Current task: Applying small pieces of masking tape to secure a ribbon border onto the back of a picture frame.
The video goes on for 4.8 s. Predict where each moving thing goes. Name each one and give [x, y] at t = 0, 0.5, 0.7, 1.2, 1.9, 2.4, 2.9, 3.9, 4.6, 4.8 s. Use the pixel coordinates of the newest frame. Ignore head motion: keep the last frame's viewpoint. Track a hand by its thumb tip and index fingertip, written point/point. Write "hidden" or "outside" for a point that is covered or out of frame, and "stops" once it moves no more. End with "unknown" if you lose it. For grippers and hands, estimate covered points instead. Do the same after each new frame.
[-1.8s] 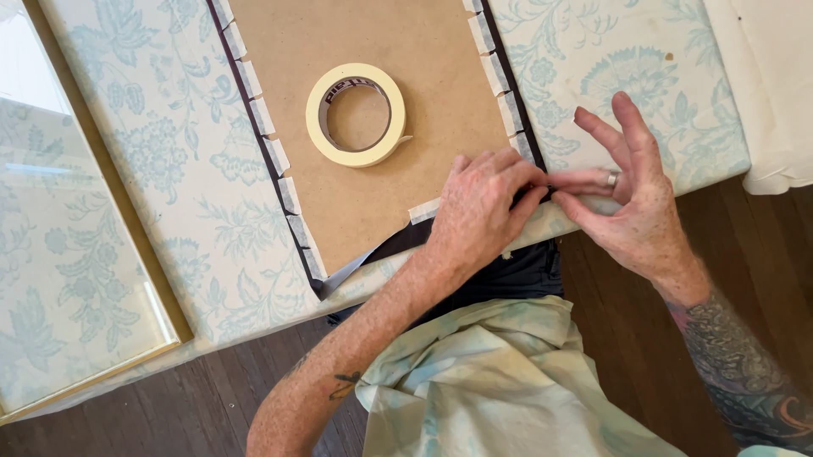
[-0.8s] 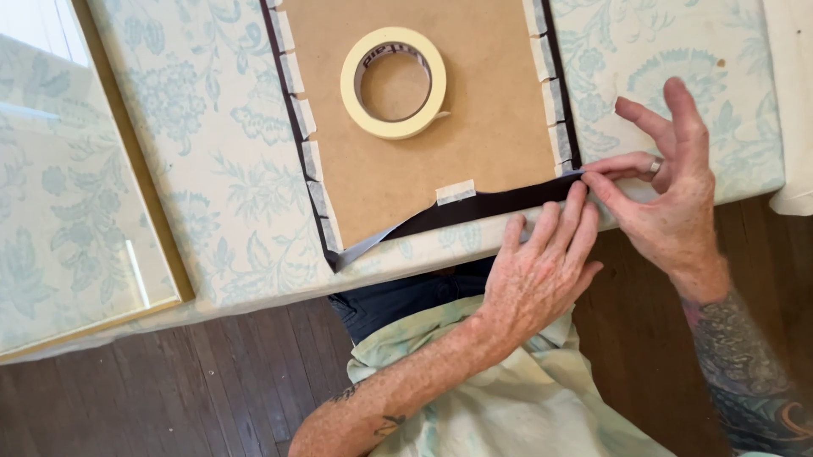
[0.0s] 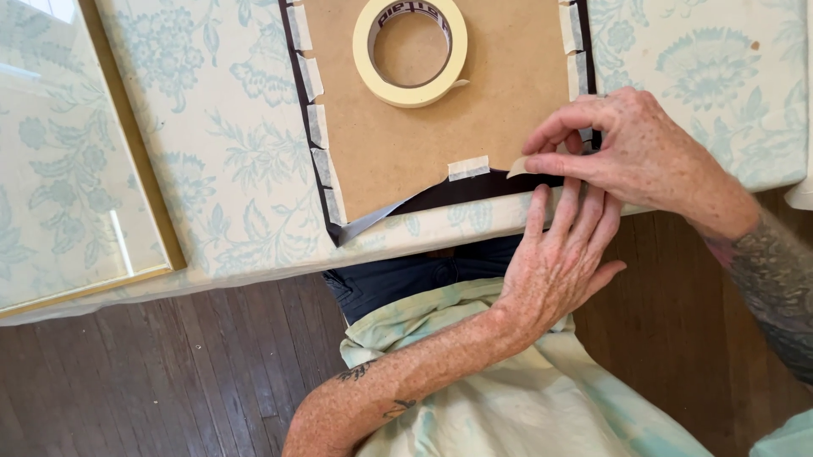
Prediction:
dark ribbon border: [470, 189] [469, 189] [468, 189] [469, 189] [468, 190] [466, 190] [467, 190] [467, 194] [469, 188] [516, 185]
left hand: [618, 262]/[611, 187] [619, 263]/[615, 188] [620, 264]/[615, 188] [621, 263]/[614, 193] [621, 260]/[614, 199] [621, 260]/[614, 197] [622, 264]/[616, 187] [616, 263]/[611, 187] [598, 264]/[609, 227] [506, 191]/[508, 156]
right hand: [527, 166]/[530, 155] [518, 172]/[517, 161] [517, 169]/[518, 161] [512, 171]/[523, 162] [497, 179]/[522, 165] [504, 178]/[543, 155] [525, 176]/[539, 145] [547, 163]/[534, 132] [535, 170]/[547, 170] [530, 176]/[538, 162]

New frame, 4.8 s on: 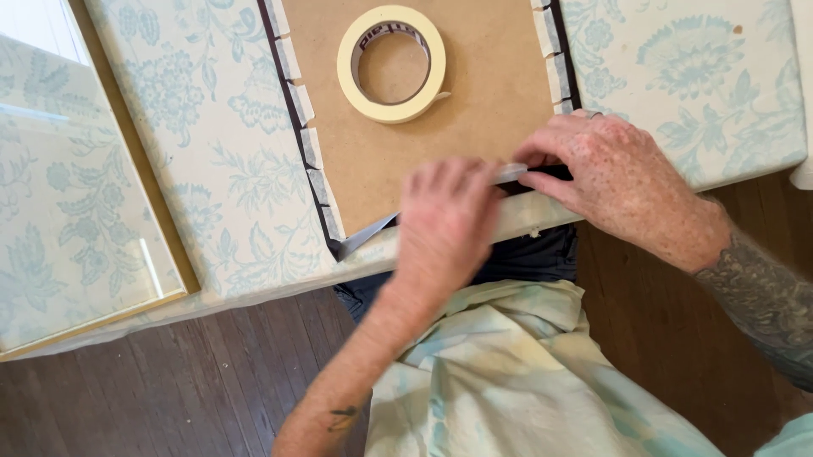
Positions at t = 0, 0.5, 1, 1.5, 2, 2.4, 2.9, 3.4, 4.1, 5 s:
dark ribbon border: [506, 189] [494, 192] [495, 192] [484, 195] [473, 195] [472, 195] [473, 196] [465, 194] [466, 195] [457, 194]
left hand: [497, 196]/[495, 162] [473, 181]/[486, 169] [492, 174]/[484, 174] [490, 175]/[483, 175] [480, 168]/[478, 168] [477, 166]/[477, 163] [476, 163]/[477, 156] [484, 174]/[474, 137] [491, 164]/[470, 153] [442, 207]/[425, 194]
right hand: [519, 180]/[525, 166] [519, 181]/[524, 164] [515, 194]/[513, 157] [517, 186]/[529, 168] [509, 176]/[530, 165] [506, 173]/[531, 167] [502, 173]/[533, 165] [509, 176]/[537, 153] [519, 165]/[538, 142] [458, 182]/[448, 168]

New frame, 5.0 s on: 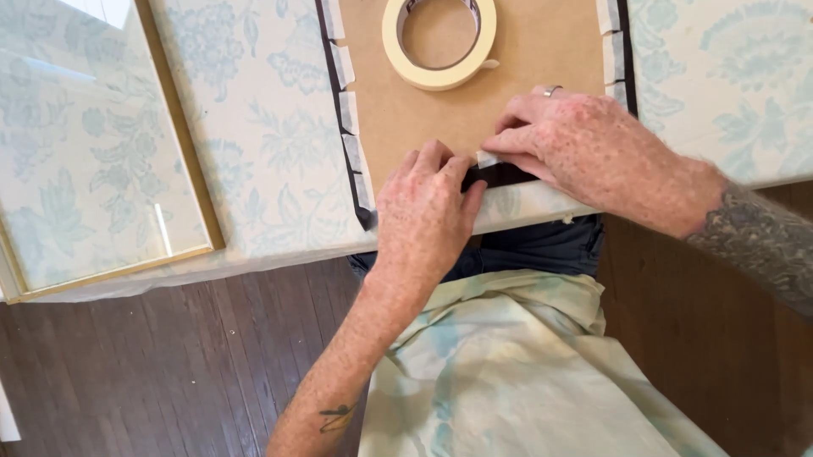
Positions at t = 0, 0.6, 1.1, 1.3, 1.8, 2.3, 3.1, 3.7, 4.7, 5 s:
dark ribbon border: [495, 174] [502, 176] [501, 176] [502, 175] [505, 174] stops
small masking tape piece: hidden hidden hidden hidden hidden hidden hidden hidden [533, 73] [516, 47]
small masking tape piece: [488, 157] [488, 164] [485, 164] [490, 161] [485, 159] [487, 160] [505, 154] stops
left hand: [480, 185]/[464, 171] [471, 179]/[461, 173] [466, 173]/[457, 175] [466, 173]/[456, 176] [464, 178]/[484, 154] [480, 182]/[487, 163] [481, 184]/[487, 164] [501, 201]/[493, 167] [498, 74]/[505, 58] [508, 41]/[506, 41]
right hand: [501, 159]/[491, 145] [478, 160]/[497, 154] [491, 165]/[495, 160] [491, 161]/[491, 154] [489, 159]/[486, 146] [499, 151]/[480, 146] [485, 131]/[499, 119] [533, 85]/[537, 74] [517, 79]/[528, 54] [511, 47]/[528, 37]

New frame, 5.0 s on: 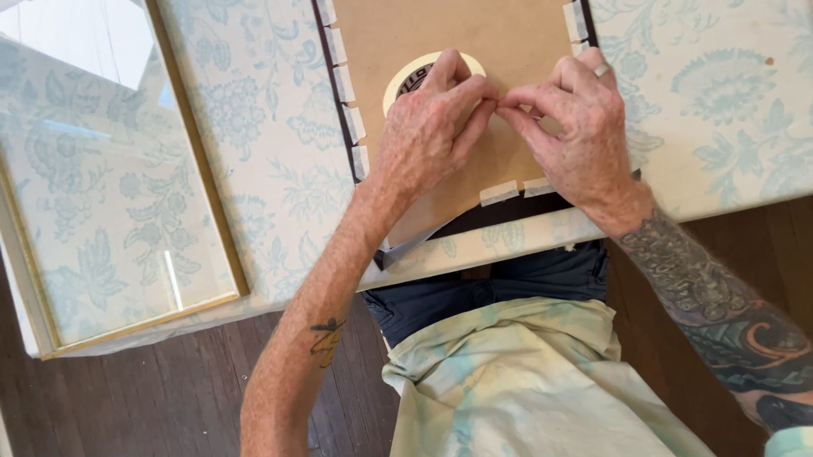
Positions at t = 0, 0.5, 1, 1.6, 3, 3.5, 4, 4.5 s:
masking tape roll: [434, 96] [424, 90] [415, 114] stops
dark ribbon border: [504, 212] [504, 212] [499, 214] [538, 206] [505, 212] [501, 212] stops
small masking tape piece: [500, 104] [514, 153] [474, 159] [396, 209] [348, 187] [468, 175] [460, 186] [459, 210]
left hand: [493, 101]/[491, 100] [446, 108]/[492, 65] [394, 278]/[373, 279] [374, 262]/[370, 252] [378, 253]/[367, 225] [369, 242]/[368, 229] stops
right hand: [496, 104]/[510, 96] [518, 172]/[520, 144] [496, 231]/[487, 158] [427, 263]/[385, 197] [380, 247]/[345, 170] [489, 191]/[476, 176] [467, 198]/[462, 186] [471, 204]/[463, 202]

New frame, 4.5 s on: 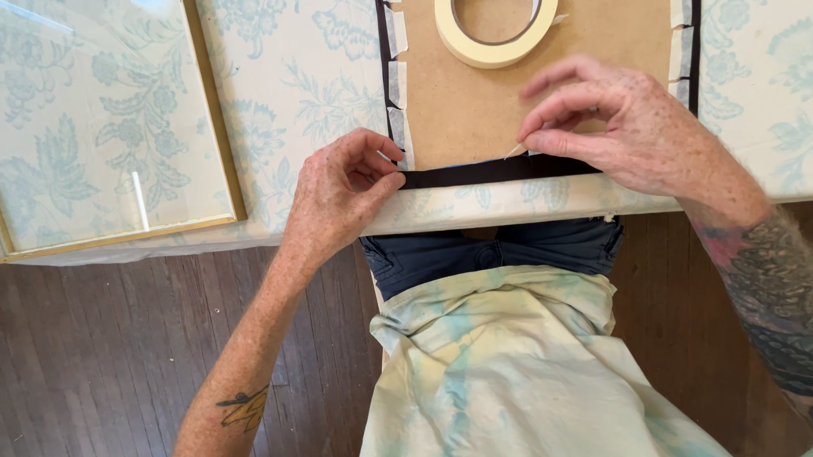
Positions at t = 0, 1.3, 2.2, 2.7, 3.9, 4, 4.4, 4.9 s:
dark ribbon border: [540, 166] [541, 171] [516, 174] [524, 173] [520, 173] [526, 173] [552, 164] [516, 174]
small masking tape piece: [516, 151] [499, 159] [495, 157] [505, 152] stops
left hand: [395, 180]/[400, 162] [398, 177]/[403, 161] [399, 176]/[405, 158] [398, 176]/[404, 158] [398, 176]/[403, 160] [399, 176]/[403, 158] [398, 177]/[404, 159] [397, 183]/[417, 170]
right hand: [533, 146]/[523, 143] [502, 162]/[531, 132] [489, 167]/[502, 131] [487, 170]/[511, 123] [485, 168]/[483, 105] [485, 166]/[482, 105] [545, 130]/[530, 89] [506, 166]/[484, 136]

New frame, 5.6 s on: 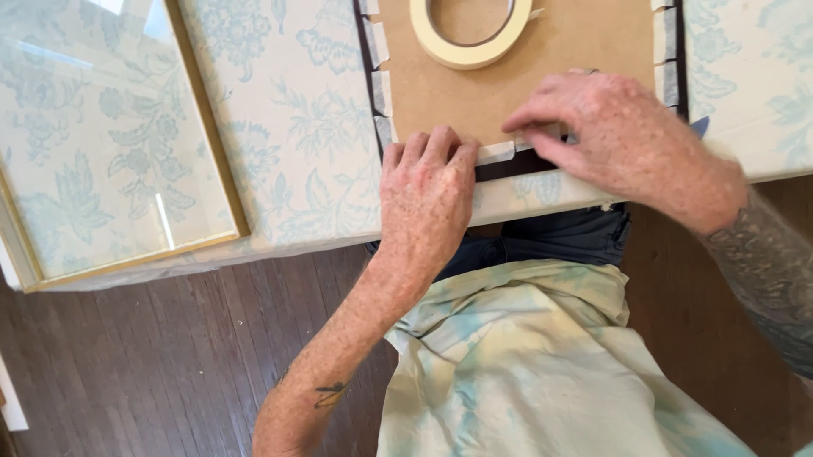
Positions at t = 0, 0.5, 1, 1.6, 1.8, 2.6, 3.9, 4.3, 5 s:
left hand: [457, 157]/[464, 155] [474, 163]/[471, 159] [476, 161]/[478, 142] [478, 158]/[478, 157] [478, 157]/[480, 156] [466, 154]/[473, 153] [466, 156]/[465, 144] [467, 162]/[443, 143] [464, 158]/[447, 128]
right hand: [522, 146]/[506, 125] [506, 159]/[507, 145] [509, 151]/[501, 138] [498, 147]/[501, 142] [500, 160]/[508, 149] [490, 155]/[510, 148] [495, 157]/[512, 145] [502, 151]/[516, 126] [512, 154]/[514, 128]

